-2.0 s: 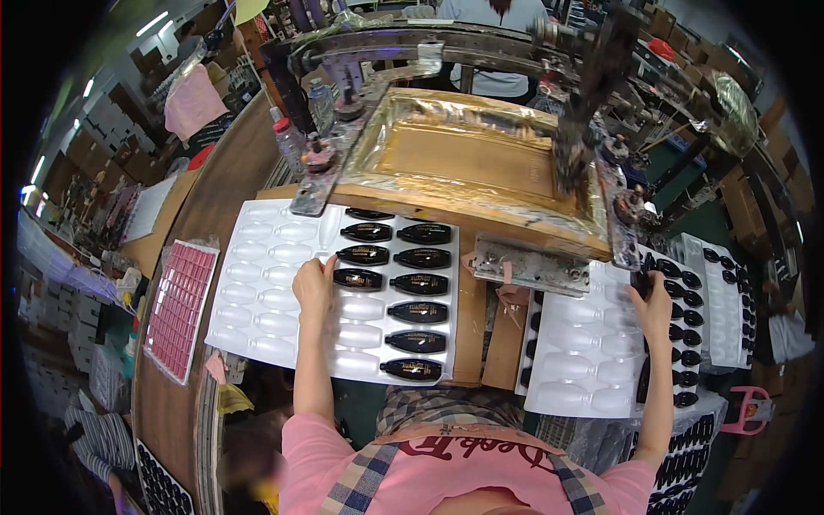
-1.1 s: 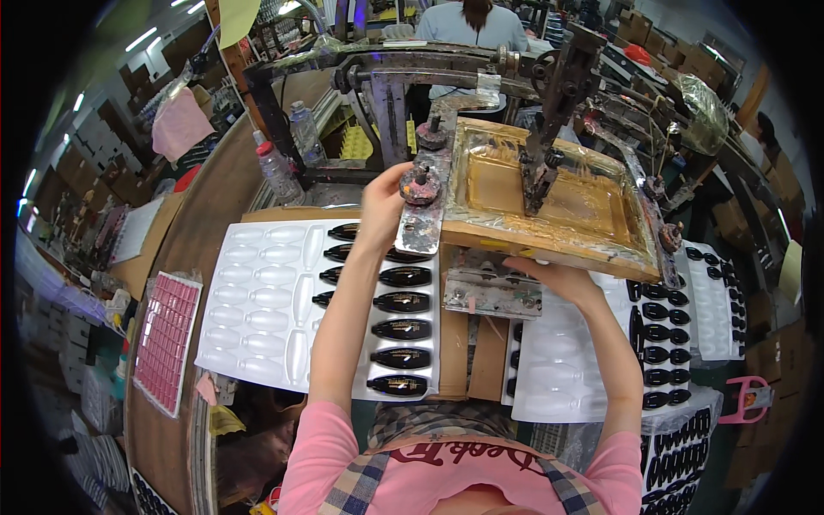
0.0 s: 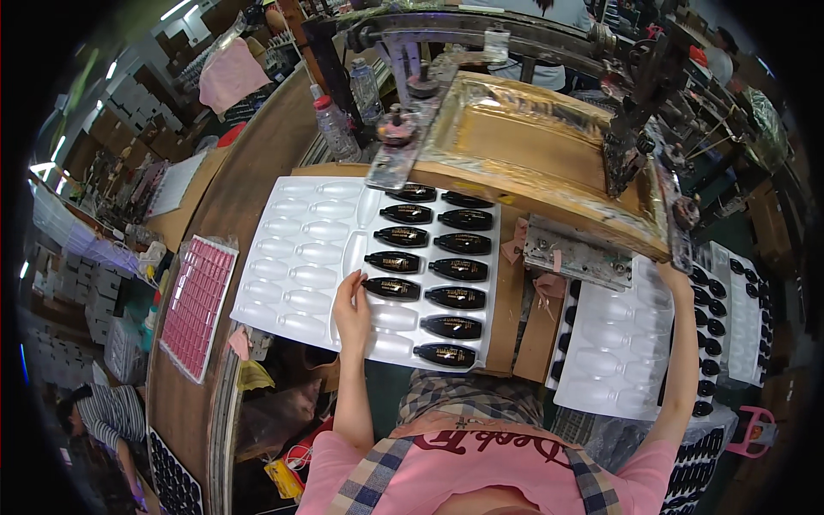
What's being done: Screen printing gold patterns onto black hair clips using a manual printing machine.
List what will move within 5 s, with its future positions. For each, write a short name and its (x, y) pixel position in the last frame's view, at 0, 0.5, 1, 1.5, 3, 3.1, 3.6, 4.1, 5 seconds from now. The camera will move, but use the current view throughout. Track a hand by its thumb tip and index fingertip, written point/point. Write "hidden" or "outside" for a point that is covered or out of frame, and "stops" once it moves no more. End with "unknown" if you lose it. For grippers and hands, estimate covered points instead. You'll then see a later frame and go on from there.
black oval hair clip: hidden hidden (659, 290) (620, 271) hidden hidden hidden hidden hidden
black oval hair clip: hidden hidden hidden hidden hidden hidden (666, 381) (668, 376) (679, 350)
left hand: (357, 291)/(357, 277) (360, 263)/(359, 257) (393, 229)/(392, 220) (512, 167)/(514, 160) (335, 297)/(331, 289) (334, 297)/(329, 289) (340, 293)/(335, 286) (334, 301)/(329, 295) (349, 314)/(348, 307)
right hand: (655, 259)/(658, 238) (658, 267)/(667, 251) (652, 296)/(665, 277) (618, 273)/(629, 246) (660, 362)/(677, 341) (662, 371)/(680, 354) (653, 399)/(678, 395) (663, 385)/(679, 382) (673, 361)/(686, 351)

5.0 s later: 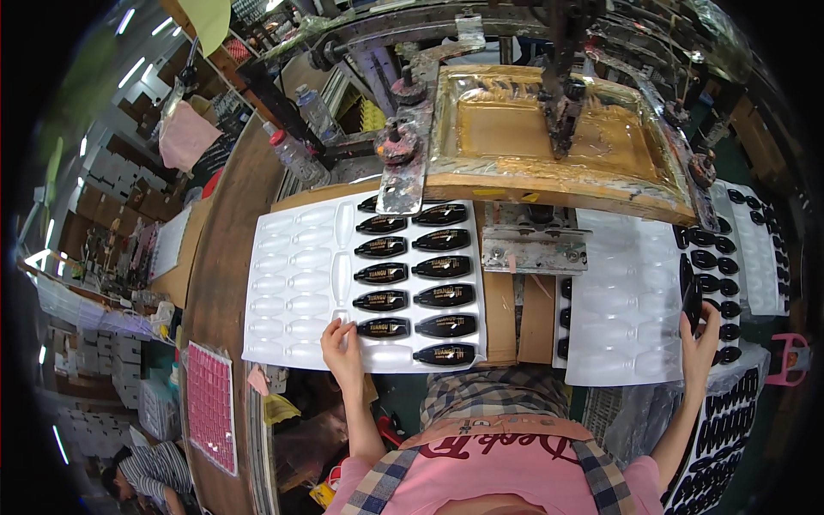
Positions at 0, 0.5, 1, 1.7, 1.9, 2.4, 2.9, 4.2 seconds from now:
black oval hair clip: hidden hidden (532, 211) (371, 278) (383, 306) (368, 351) (387, 355) (387, 355)
black oval hair clip: (693, 304) (664, 274) (661, 258) hidden hidden hidden hidden (336, 203)
left hand: (349, 329)/(348, 324) (466, 199)/(466, 185) (480, 139)/(477, 128) (335, 268)/(337, 256) (343, 295)/(342, 279) (338, 349)/(334, 339) (340, 354)/(332, 342) (310, 190)/(314, 190)
right hand: (688, 317)/(701, 304) (653, 306)/(667, 262) (648, 283)/(664, 240) (531, 226)/(539, 190) (540, 230)/(549, 194) (657, 277)/(668, 244) (702, 290)/(716, 281) (575, 229)/(579, 205)

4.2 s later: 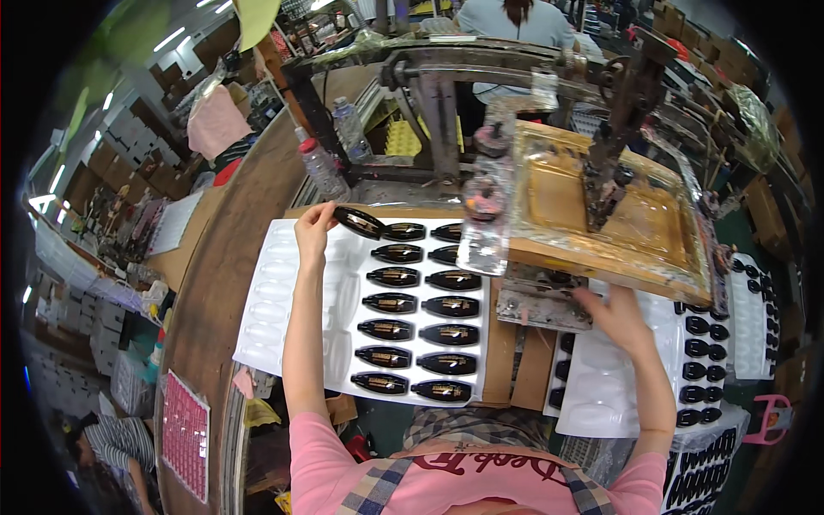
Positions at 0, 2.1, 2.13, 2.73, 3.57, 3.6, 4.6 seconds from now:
black oval hair clip: (359, 223) (363, 244) stops
black oval hair clip: (689, 417) (689, 417) (689, 417) (689, 417) (688, 416) (690, 416) (646, 296)
left hand: (334, 204)/(337, 205) (517, 178)/(519, 173) (515, 173)/(518, 169) (316, 301)/(316, 297) (353, 313)/(338, 306) (359, 309)/(343, 301) (493, 168)/(499, 165)
right hand: (588, 290)/(594, 267) (618, 302)/(625, 283) (613, 299)/(620, 279) (597, 301)/(609, 274) (685, 417)/(707, 408) (685, 419)/(706, 409) (634, 309)/(649, 278)

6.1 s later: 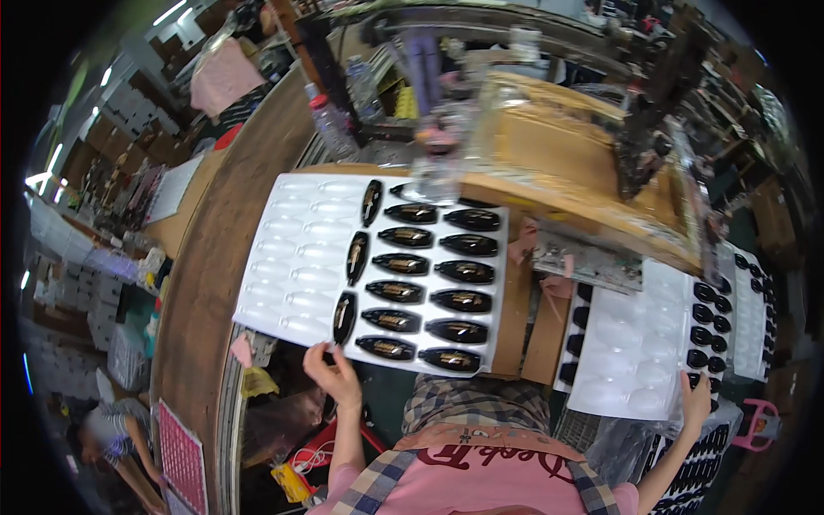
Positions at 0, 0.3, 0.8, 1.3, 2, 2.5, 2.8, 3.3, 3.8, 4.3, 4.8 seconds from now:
black oval hair clip: hidden hidden hidden (403, 185) (341, 186) stops
black oval hair clip: (694, 380) (693, 379) (655, 271) hidden hidden hidden hidden (361, 186) (333, 206) stops
black oval hair clip: hidden hidden (704, 360) (704, 360) (700, 339) (696, 322) (645, 267) hidden hidden hidden hidden
black oval hair clip: hidden hidden hidden hidden hidden hidden hidden (707, 331) (700, 333) (702, 312) hidden
left hand: (332, 350)/(321, 345) (388, 273)/(389, 262) (548, 170)/(547, 167) (376, 157)/(379, 167) (320, 174)/(306, 189) (493, 197)/(497, 183) (551, 155)/(554, 153) (332, 170)/(336, 181) (314, 191)/(304, 210) (425, 189)/(432, 174) (538, 154)/(542, 137)
right hand: (686, 375)/(705, 370) (698, 374)/(703, 371) (643, 282)/(654, 255) (587, 266)/(599, 233) (694, 337)/(712, 338) (694, 322)/(700, 306) (631, 277)/(644, 248) (620, 274)/(633, 245) (694, 325)/(712, 327) (696, 315)/(703, 303) (605, 256)/(616, 228)

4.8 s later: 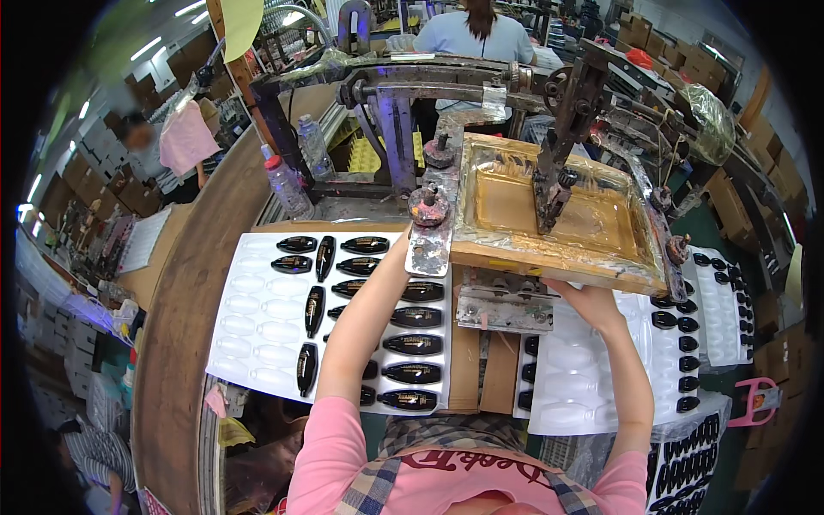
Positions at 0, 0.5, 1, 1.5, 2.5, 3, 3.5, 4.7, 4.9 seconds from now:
black oval hair clip: (664, 319) (664, 319) (666, 318) (605, 294) hidden hidden hidden (276, 333) (276, 333)
left hand: (470, 201)/(473, 185) (259, 268)/(258, 263) (270, 266)/(266, 259) (476, 229)/(477, 214) (258, 290)/(256, 311) (411, 250)/(412, 236) (421, 206)/(423, 207) (353, 264)/(351, 254) (456, 254)/(455, 240)
right hand: (544, 287)/(554, 258) (590, 288)/(599, 267) (657, 314)/(675, 309) (601, 302)/(610, 273) (649, 290)/(663, 287) (643, 299)/(649, 287) (521, 286)/(531, 262) (658, 274)/(666, 270) (637, 286)/(643, 271)

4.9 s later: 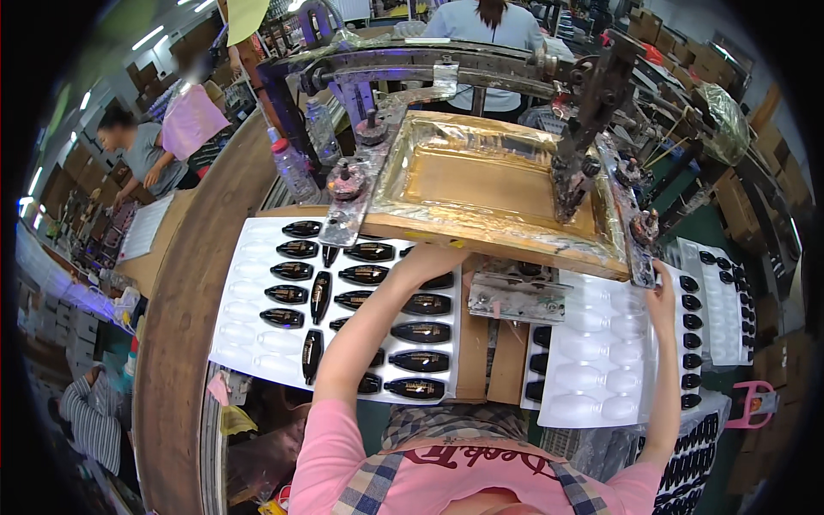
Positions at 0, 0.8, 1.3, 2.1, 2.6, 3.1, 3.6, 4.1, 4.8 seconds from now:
black oval hair clip: hidden (293, 300) (277, 340) stops
black oval hair clip: (654, 276) hidden hidden hidden hidden (266, 366) (279, 364) stops
black oval hair clip: (690, 400) (690, 400) (689, 402) (688, 403) (687, 398) (692, 379) (693, 396) (650, 295) (530, 266)
left hand: (470, 239)/(470, 226) (262, 289)/(259, 279) (252, 335)/(252, 330) (479, 231)/(476, 217) (431, 181)/(433, 165) (239, 353)/(234, 347) (256, 344)/(247, 332) (553, 430)/(575, 399) (533, 423)/(563, 403)
right hand: (647, 282)/(654, 267) (571, 288)/(581, 262) (680, 321)/(693, 300) (687, 399)/(698, 393) (683, 396)/(697, 386) (688, 393)/(697, 385) (688, 395)/(696, 389) (647, 313)/(658, 293) (551, 286)/(562, 263)

